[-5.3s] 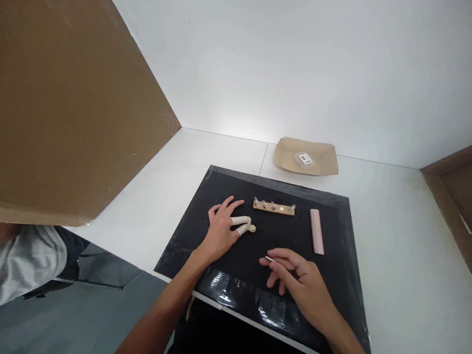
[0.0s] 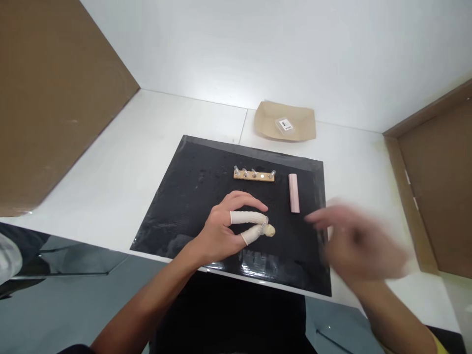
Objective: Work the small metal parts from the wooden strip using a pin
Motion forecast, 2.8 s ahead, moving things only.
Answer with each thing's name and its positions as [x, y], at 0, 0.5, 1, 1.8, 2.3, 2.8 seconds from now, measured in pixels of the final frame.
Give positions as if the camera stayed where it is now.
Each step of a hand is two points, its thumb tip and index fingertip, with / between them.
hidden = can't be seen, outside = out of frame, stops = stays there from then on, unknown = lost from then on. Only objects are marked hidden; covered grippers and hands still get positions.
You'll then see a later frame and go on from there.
small nail-tip holder with round brass base: [269, 230] [269, 226] [267, 205] [266, 209] [267, 210] [270, 214]
small thin pin-like filing tool: [273, 238] [272, 233] [289, 208] [267, 220] [275, 224] [323, 199]
left hand: [265, 226]/[269, 227] [263, 220]/[268, 221] [261, 201]/[265, 201] [261, 207]/[264, 206] [260, 206]/[263, 203] [262, 209]/[266, 209]
right hand: [320, 215]/[322, 206] [332, 202]/[332, 193] [308, 205]/[310, 199] [293, 218]/[298, 206] [285, 231]/[289, 214] [296, 238]/[303, 225]

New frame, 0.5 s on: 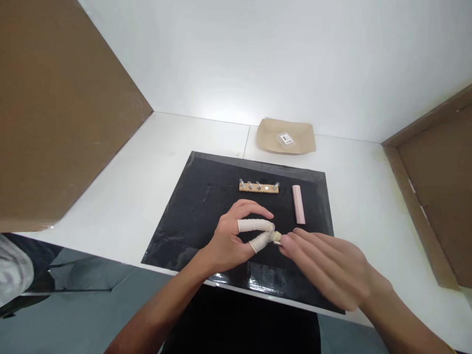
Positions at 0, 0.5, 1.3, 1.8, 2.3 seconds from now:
small nail-tip holder with round brass base: [276, 236] [272, 215] [271, 220] [273, 220] [276, 224]
small thin pin-like filing tool: [279, 243] [294, 218] [273, 230] [281, 234] [326, 210]
left hand: [270, 230]/[274, 231] [267, 212]/[271, 212] [267, 217]/[269, 217] [266, 216]/[268, 213] [268, 220]/[272, 219]
right hand: [334, 212]/[335, 204] [311, 215]/[313, 209] [298, 228]/[303, 216] [291, 241]/[294, 224] [302, 248]/[308, 235]

